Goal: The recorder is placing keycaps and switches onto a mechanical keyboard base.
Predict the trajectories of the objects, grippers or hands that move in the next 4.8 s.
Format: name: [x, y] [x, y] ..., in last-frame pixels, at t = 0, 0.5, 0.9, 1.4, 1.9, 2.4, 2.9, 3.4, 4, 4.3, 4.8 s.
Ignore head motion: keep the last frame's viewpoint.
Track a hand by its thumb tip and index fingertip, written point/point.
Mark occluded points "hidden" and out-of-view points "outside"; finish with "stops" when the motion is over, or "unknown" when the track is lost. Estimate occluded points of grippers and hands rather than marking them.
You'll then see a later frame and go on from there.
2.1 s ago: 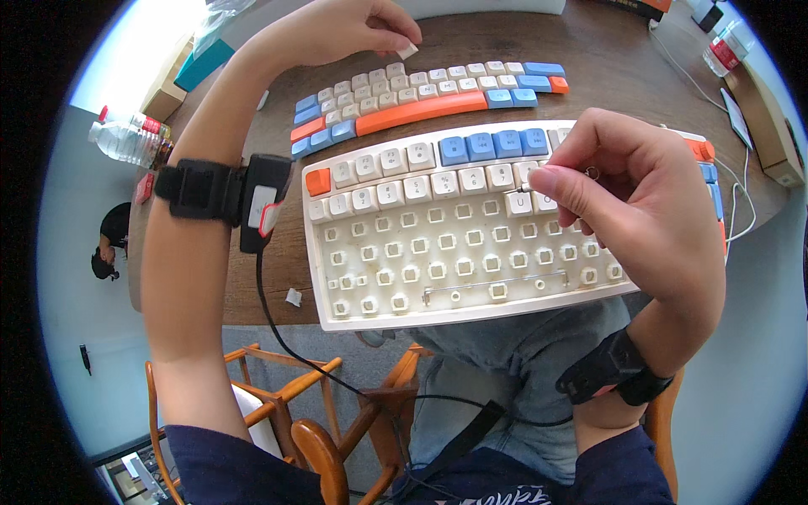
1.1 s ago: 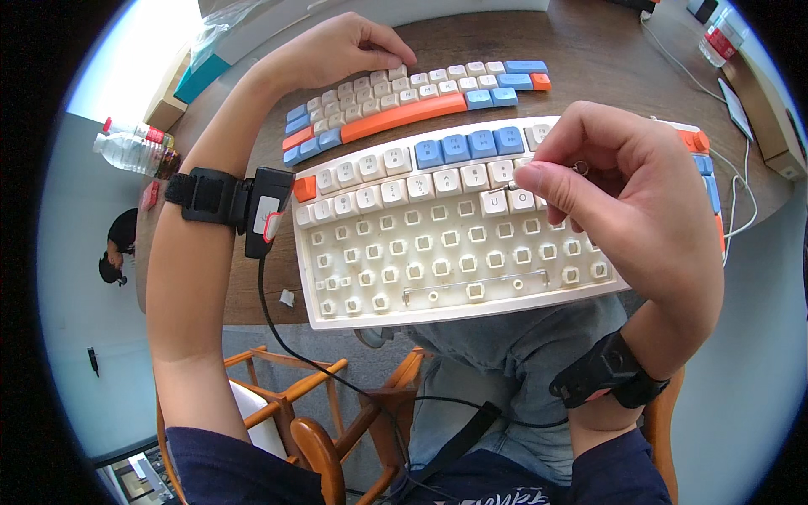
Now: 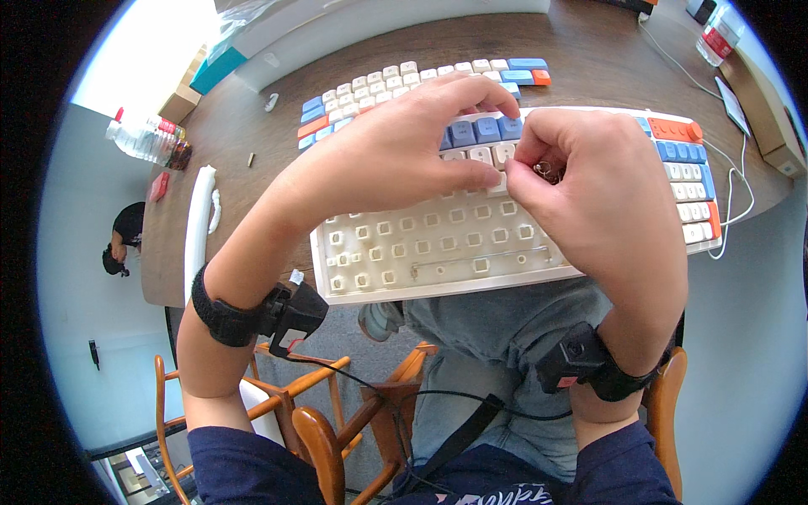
white keycap: [497, 183] [497, 183] [497, 183] [496, 181] [493, 181] [492, 176] [485, 190] [454, 21] hidden hidden hidden
small metal keycap puller: [543, 170] [534, 163] [519, 175] [516, 182] [509, 175] [505, 176] [507, 178] [600, 129] [617, 126] [617, 127] [609, 156]
left hand: [494, 178]/[508, 112] [487, 174]/[503, 115] [485, 189]/[490, 152] [489, 195]/[490, 170] [492, 195]/[488, 168] [479, 194]/[480, 174] [473, 202]/[477, 177] [449, 30]/[430, 22] [416, 64]/[404, 62] [423, 57]/[416, 55] [486, 115]/[486, 88]
right hand: [526, 160]/[536, 161] [514, 158]/[529, 156] [526, 171]/[546, 178] [530, 180]/[551, 184] [527, 159]/[538, 167] [519, 156]/[540, 168] [524, 157]/[540, 167] [612, 113]/[608, 137] [631, 112]/[624, 136] [631, 112]/[623, 134] [582, 149]/[589, 157]

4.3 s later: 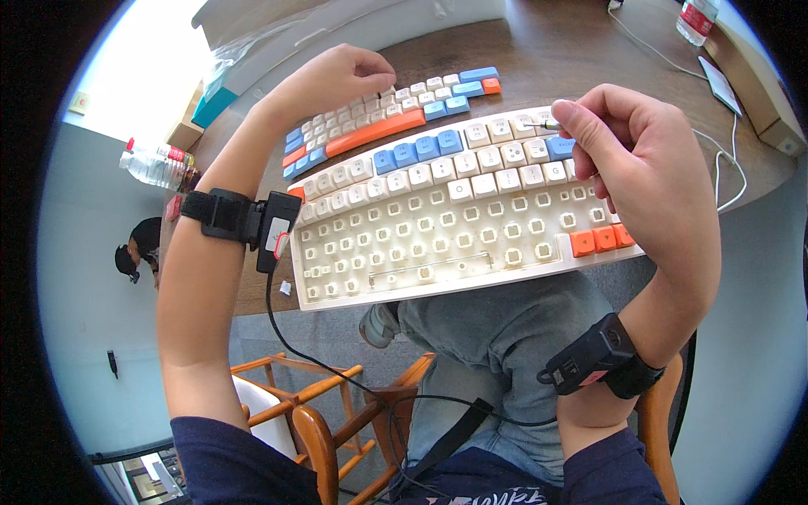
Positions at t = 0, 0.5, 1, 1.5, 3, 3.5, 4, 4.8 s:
white keycap: [460, 191] [460, 191] [460, 191] [460, 190] [406, 100] [393, 69] [395, 77] [400, 83]
small metal keycap puller: [549, 125] [553, 156] [501, 173] [503, 161] [492, 179] [536, 158] [545, 156] [545, 158]
left hand: [388, 81]/[386, 78] [428, 133]/[430, 107] [448, 204]/[439, 184] [457, 201]/[449, 177] [406, 125]/[398, 102] [396, 74]/[397, 65] [398, 72]/[401, 70] [400, 74]/[403, 73]
right hand: [557, 107]/[562, 131] [520, 153]/[534, 160] [480, 167]/[494, 169] [485, 160]/[499, 157] [496, 153]/[519, 161] [535, 129]/[565, 146] [540, 126]/[567, 140] [543, 125]/[567, 140]

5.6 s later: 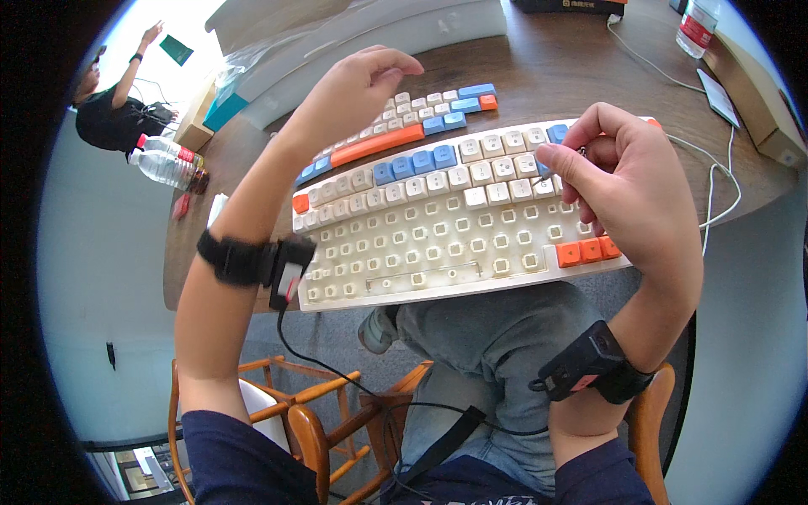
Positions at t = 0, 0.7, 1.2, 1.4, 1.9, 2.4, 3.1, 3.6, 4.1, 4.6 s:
white keycap: [543, 187] [543, 187] [549, 186] [551, 185] [480, 98] [415, 40] [373, 70] [374, 75] [428, 86] [427, 87]
small metal keycap puller: [544, 178] [562, 187] [562, 184] [561, 183] [570, 183] [567, 172] [572, 164] stops
left hand: [403, 77]/[417, 74] [547, 201]/[538, 177] [541, 196]/[530, 175] [545, 198]/[533, 176] [543, 194]/[532, 180] [422, 42]/[406, 40] [362, 60]/[367, 52] [378, 73]/[376, 68] [430, 79]/[433, 76] [409, 155]/[409, 80]
right hand: [547, 143]/[567, 154] [566, 154]/[586, 160] [558, 171]/[563, 169] [567, 170]/[574, 178] [573, 165]/[583, 181] [572, 155]/[586, 169] [581, 142]/[594, 159] [577, 140]/[591, 157] unknown

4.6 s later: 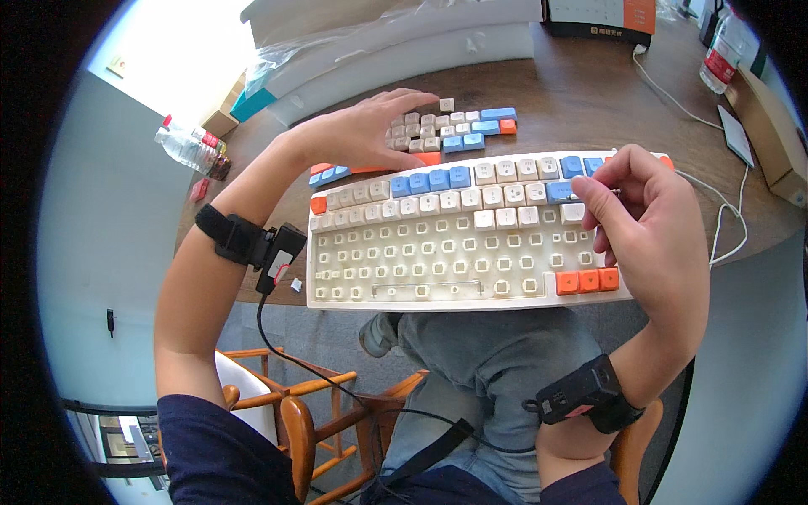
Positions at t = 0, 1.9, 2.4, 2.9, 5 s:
small metal keycap puller: [572, 197] [563, 197] [563, 196] [562, 196] [295, 113]
left hand: [423, 171]/[430, 97] [389, 168]/[381, 154] [360, 108]/[358, 103] [356, 153]/[353, 146] [289, 107]/[303, 107]
right hand: [580, 177]/[596, 194] [571, 184]/[580, 196] stops

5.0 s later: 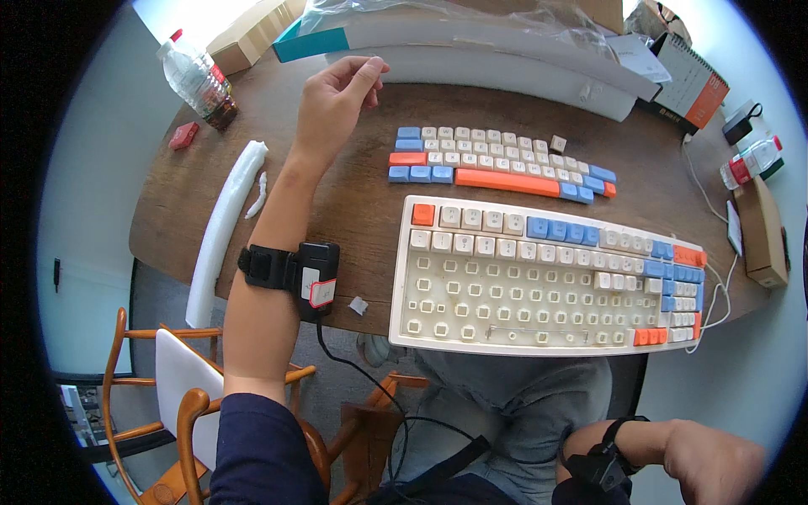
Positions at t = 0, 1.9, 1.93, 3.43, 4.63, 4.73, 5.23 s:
white keycap: [558, 144] [567, 148] [566, 149] hidden hidden hidden [578, 147]
small metal keycap puller: [377, 76] [343, 53] [343, 54] [351, 77] stops
left hand: [377, 66]/[387, 73] [339, 54]/[359, 50] [339, 54]/[360, 50] [352, 60]/[358, 72] stops

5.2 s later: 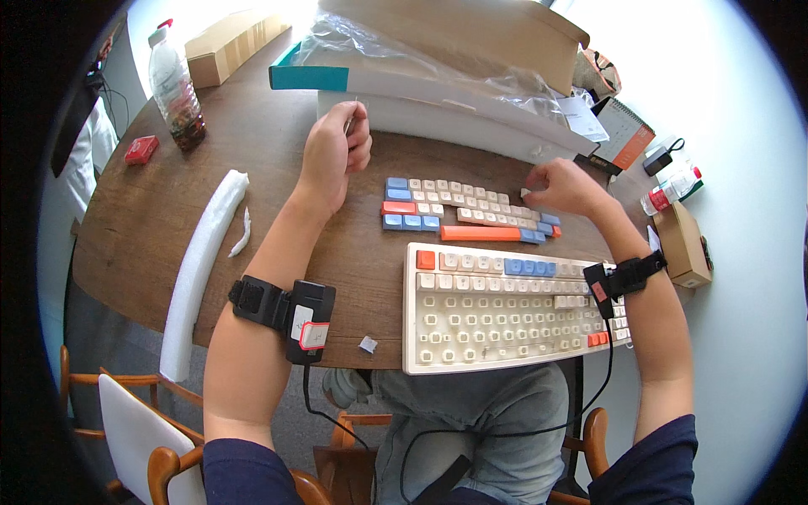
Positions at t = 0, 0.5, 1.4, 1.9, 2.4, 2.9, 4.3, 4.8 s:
white keycap: [524, 193] [478, 180] [452, 207] stops
right hand: [528, 192]/[535, 185] [471, 188]/[469, 175] [458, 213]/[458, 197] [469, 199]/[469, 187] [462, 217]/[459, 213] [473, 213]/[472, 205] [484, 233]/[490, 214] [490, 209]/[495, 194]

